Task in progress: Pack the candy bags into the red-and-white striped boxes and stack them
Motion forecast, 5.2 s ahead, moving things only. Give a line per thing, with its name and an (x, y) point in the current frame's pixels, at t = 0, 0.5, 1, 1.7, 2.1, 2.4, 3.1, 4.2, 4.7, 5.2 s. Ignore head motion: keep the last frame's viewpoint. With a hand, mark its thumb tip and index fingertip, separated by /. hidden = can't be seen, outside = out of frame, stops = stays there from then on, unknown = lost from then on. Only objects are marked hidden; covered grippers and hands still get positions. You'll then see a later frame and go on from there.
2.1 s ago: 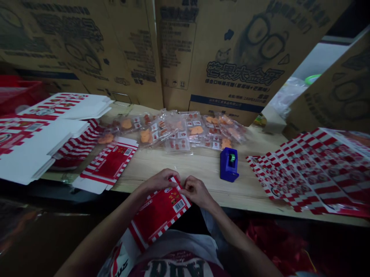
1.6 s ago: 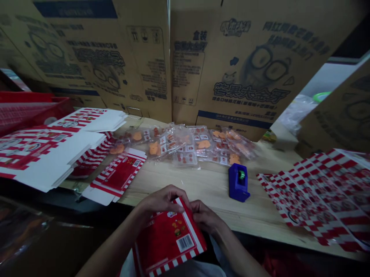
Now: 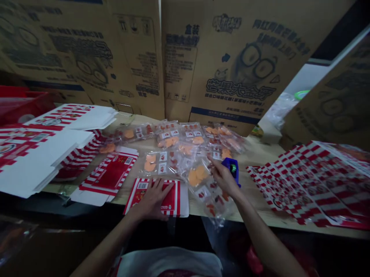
red-and-white striped box: (156, 198) (162, 197) (162, 197) (166, 194) (188, 221) (186, 224) (186, 226) (185, 228) (185, 231) (186, 231)
clear candy bag: (206, 189) (210, 217) (206, 208) hidden hidden hidden hidden hidden hidden hidden
left hand: (164, 220)/(172, 183) (172, 219)/(180, 184) (172, 222)/(179, 185) (181, 211)/(175, 176) (180, 199)/(175, 179) (179, 202)/(174, 185) (178, 202)/(174, 185) (177, 195)/(176, 200) (178, 197)/(177, 201) (179, 196)/(176, 197)
right hand: (212, 168)/(206, 156) (199, 194)/(188, 186) (225, 203)/(227, 195) (200, 203)/(206, 204) (206, 194)/(209, 190) (202, 198)/(201, 189) (201, 199)/(201, 189) (198, 197)/(201, 188) (198, 199)/(198, 201) (195, 196)/(199, 199)

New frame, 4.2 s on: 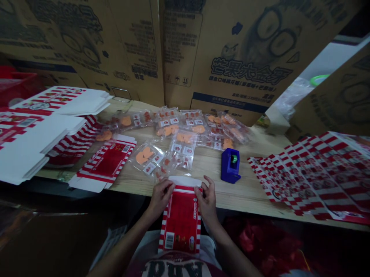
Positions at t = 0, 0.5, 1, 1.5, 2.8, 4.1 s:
red-and-white striped box: (182, 216) (181, 219) (182, 220) (181, 221) (183, 220) (188, 229)
left hand: (174, 185)/(173, 189) (176, 187)/(174, 190) (176, 185)/(173, 187) (175, 188)/(176, 192) (180, 187)/(180, 186) (189, 192)/(189, 197)
right hand: (196, 187)/(199, 178) (195, 189)/(195, 191) (193, 186)/(196, 189) (196, 193)/(193, 195) (239, 175)/(236, 179) (199, 198)/(204, 198)

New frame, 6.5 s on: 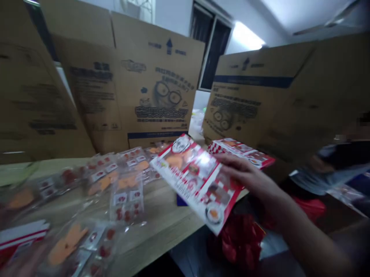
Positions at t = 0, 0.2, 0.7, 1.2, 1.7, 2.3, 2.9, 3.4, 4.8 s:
red-and-white striped box: (198, 178) (242, 142) hidden hidden hidden hidden hidden hidden hidden
red-and-white striped box: (20, 240) (20, 240) outside hidden outside outside outside outside outside
right hand: (219, 168)/(211, 157) (262, 133)/(254, 133) unknown

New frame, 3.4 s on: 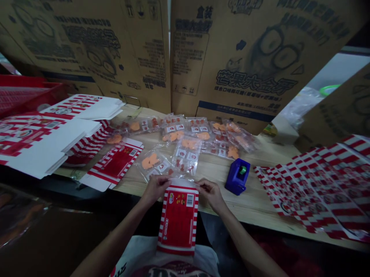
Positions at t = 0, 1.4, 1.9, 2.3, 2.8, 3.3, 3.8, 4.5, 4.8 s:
red-and-white striped box: (179, 217) (195, 219) (189, 221) (186, 221) (161, 223) (157, 230) hidden (148, 199) (164, 197)
clear candy bag: (157, 166) (157, 166) (157, 166) (157, 166) (157, 166) (157, 166) (157, 172) (207, 169) (224, 215)
left hand: (174, 183)/(174, 182) (173, 189)/(173, 187) (174, 192)/(172, 189) (176, 187)/(175, 185) (186, 185)/(186, 184) (184, 198)/(184, 197) (113, 181)/(111, 176) (134, 189)/(130, 182) (157, 203)/(154, 179)
right hand: (196, 187)/(197, 188) (239, 185)/(240, 183) unknown

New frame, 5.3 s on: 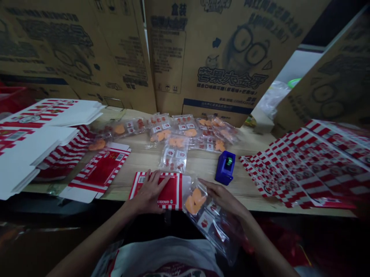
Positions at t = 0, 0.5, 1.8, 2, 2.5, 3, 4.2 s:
red-and-white striped box: (159, 191) (157, 193) (177, 215) (174, 219) (172, 222) (169, 226) (168, 228)
clear candy bag: (211, 219) (203, 197) hidden hidden hidden hidden hidden
left hand: (162, 209)/(170, 177) (161, 214)/(169, 179) (167, 196)/(159, 176) (166, 199)/(163, 181) (164, 193)/(159, 198) (162, 192)/(160, 192) (158, 194)/(162, 194)
right hand: (207, 189)/(199, 179) (189, 182)/(181, 179) (191, 186)/(195, 180) (190, 192)/(191, 184) (186, 191)/(188, 198) (182, 191)/(181, 192) (178, 195)/(178, 195)

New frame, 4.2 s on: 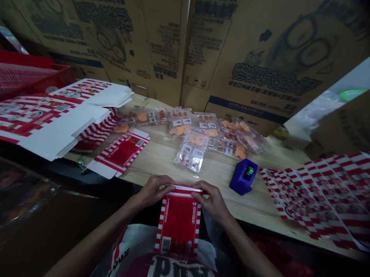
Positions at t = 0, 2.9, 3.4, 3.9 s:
red-and-white striped box: (179, 222) hidden hidden (179, 203)
left hand: (174, 186)/(176, 187) outside unknown

